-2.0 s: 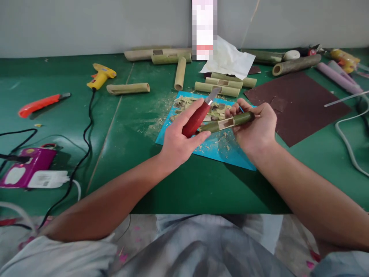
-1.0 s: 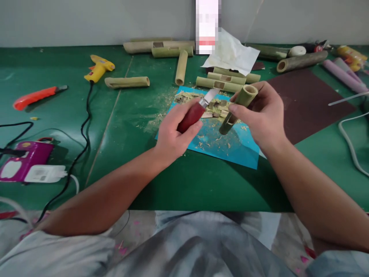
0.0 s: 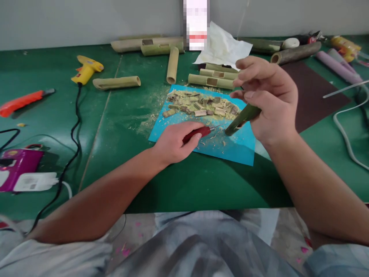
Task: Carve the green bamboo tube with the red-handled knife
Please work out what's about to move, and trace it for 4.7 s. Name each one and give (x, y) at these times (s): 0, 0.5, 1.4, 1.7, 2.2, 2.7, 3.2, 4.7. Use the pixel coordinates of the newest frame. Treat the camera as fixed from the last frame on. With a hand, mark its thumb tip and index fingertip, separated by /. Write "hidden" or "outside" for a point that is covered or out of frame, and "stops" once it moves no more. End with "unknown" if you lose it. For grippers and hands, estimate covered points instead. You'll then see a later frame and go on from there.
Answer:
red-handled carving knife: (201, 133) (209, 140) (206, 137) (205, 136) (203, 137) (206, 133) (212, 141) (215, 135)
green bamboo tube with slot: (244, 115) (244, 114) (249, 105) (249, 109) (244, 116) (244, 115) (245, 118) (244, 120)
left hand: (199, 135)/(206, 129) (204, 140)/(218, 133) (204, 137)/(212, 130) (201, 136)/(210, 129) (200, 136)/(210, 128) (203, 134)/(211, 127) (210, 141)/(218, 136) (215, 140)/(223, 135)
right hand: (241, 93)/(240, 87) (233, 91)/(229, 85) (254, 88)/(252, 73) (270, 80)/(276, 70) (259, 88)/(261, 72) (248, 98)/(244, 96) (241, 106)/(235, 104) (232, 97)/(233, 110)

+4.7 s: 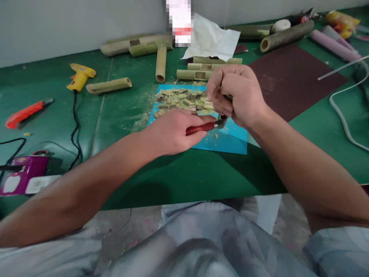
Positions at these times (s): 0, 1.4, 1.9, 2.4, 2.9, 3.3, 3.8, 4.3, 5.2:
red-handled carving knife: (205, 127) (201, 127) (195, 124) (202, 131) (195, 126) (197, 125) (205, 132) (183, 124) (193, 117)
left hand: (204, 132)/(213, 126) (203, 136)/(205, 122) (204, 126)/(205, 114) (212, 135)/(217, 129) (205, 128)/(210, 116) (210, 127)/(214, 121) (214, 138)/(220, 131) (190, 117)/(195, 118) (200, 115)/(189, 112)
right hand: (212, 86)/(213, 98) (214, 88)/(214, 90) (216, 88)/(213, 91) stops

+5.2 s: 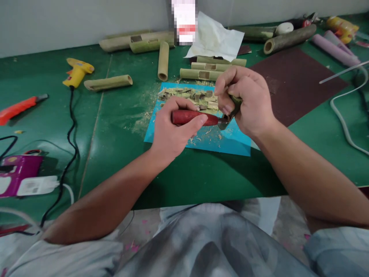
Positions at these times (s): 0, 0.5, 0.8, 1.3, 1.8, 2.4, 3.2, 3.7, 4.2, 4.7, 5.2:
red-handled carving knife: (198, 118) (201, 121) (202, 124) (205, 131) (206, 127) (201, 126) (200, 126) (200, 128) (197, 123) (198, 127) (197, 123)
left hand: (206, 116)/(194, 113) (204, 128)/(212, 116) (206, 132)/(214, 120) (210, 131)/(213, 123) (205, 122)/(210, 125) (207, 130)/(211, 120) (208, 137)/(212, 121) (205, 130)/(210, 119) (200, 124)/(204, 117) (196, 133)/(197, 120) (202, 126)/(204, 114)
right hand: (223, 89)/(220, 93) (222, 91)/(222, 91) (219, 79)/(223, 89) (216, 80)/(224, 90) (220, 86)/(225, 90) (226, 94)/(221, 92) (211, 85)/(223, 97) (218, 84)/(223, 93) (218, 87)/(222, 95) (217, 84)/(220, 92) (223, 92)/(222, 90)

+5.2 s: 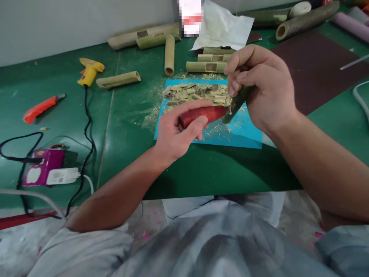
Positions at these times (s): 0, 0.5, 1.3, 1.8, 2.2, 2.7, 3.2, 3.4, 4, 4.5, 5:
red-handled carving knife: (206, 115) (195, 108) (192, 108) (192, 107) (196, 115) (204, 127) (202, 126) (200, 124) (191, 108) (189, 109) (196, 112)
green bamboo tube with slot: (239, 99) (236, 98) (233, 101) (234, 100) (232, 101) stops
left hand: (211, 117)/(212, 106) (188, 101)/(195, 100) (188, 91)/(205, 99) (206, 99)/(207, 99) (213, 113)/(218, 108) (218, 131)/(223, 119) (214, 130)/(220, 119) (214, 134)/(219, 121) (192, 94)/(200, 101) (194, 103)/(196, 102) (204, 111)/(204, 108)
right hand: (234, 81)/(233, 78) (230, 82)/(220, 80) (225, 86)/(218, 89) (226, 86)/(218, 88) (225, 85)/(217, 88) (227, 85)/(220, 87) (229, 94)/(219, 92) (224, 93)/(215, 92) (219, 78)/(214, 89) (218, 84)/(214, 89) (220, 86)/(213, 85)

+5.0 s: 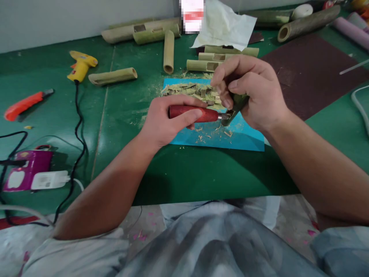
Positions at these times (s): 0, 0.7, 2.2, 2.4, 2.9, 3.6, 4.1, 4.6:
red-handled carving knife: (198, 114) (203, 128) (205, 130) (208, 135) (209, 133) (202, 127) (201, 127) (204, 131)
left hand: (207, 113)/(206, 109) (210, 129)/(221, 125) (209, 134)/(218, 120) (214, 139)/(222, 124) (216, 137)/(220, 122) (206, 132)/(212, 124) (201, 131)/(209, 121) (202, 134)/(209, 125)
right hand: (225, 88)/(219, 87) (216, 64)/(219, 100) (228, 25)/(222, 93) (227, 22)/(223, 92) (227, 23)/(228, 87) (228, 30)/(224, 90) (225, 31)/(223, 92) (214, 58)/(222, 92)

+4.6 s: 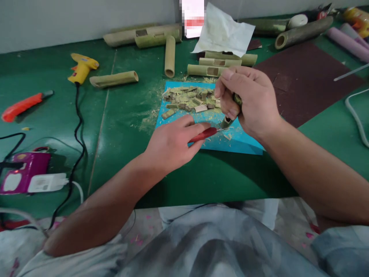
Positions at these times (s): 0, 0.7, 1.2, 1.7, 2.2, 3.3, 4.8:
red-handled carving knife: (205, 134) (203, 131) (210, 145) (208, 137) (212, 133) (209, 128) (214, 123)
left hand: (202, 137)/(209, 128) (198, 137)/(207, 124) (206, 152)/(217, 131) (207, 150)/(215, 127) (207, 142)/(218, 120) (207, 142)/(216, 118) (214, 136)/(220, 119)
right hand: (216, 67)/(223, 98) (223, 66)/(222, 97) (222, 85)/(222, 94) (218, 69)/(224, 90) (218, 76)/(223, 89) (224, 79)/(224, 90) (232, 84)/(225, 84)

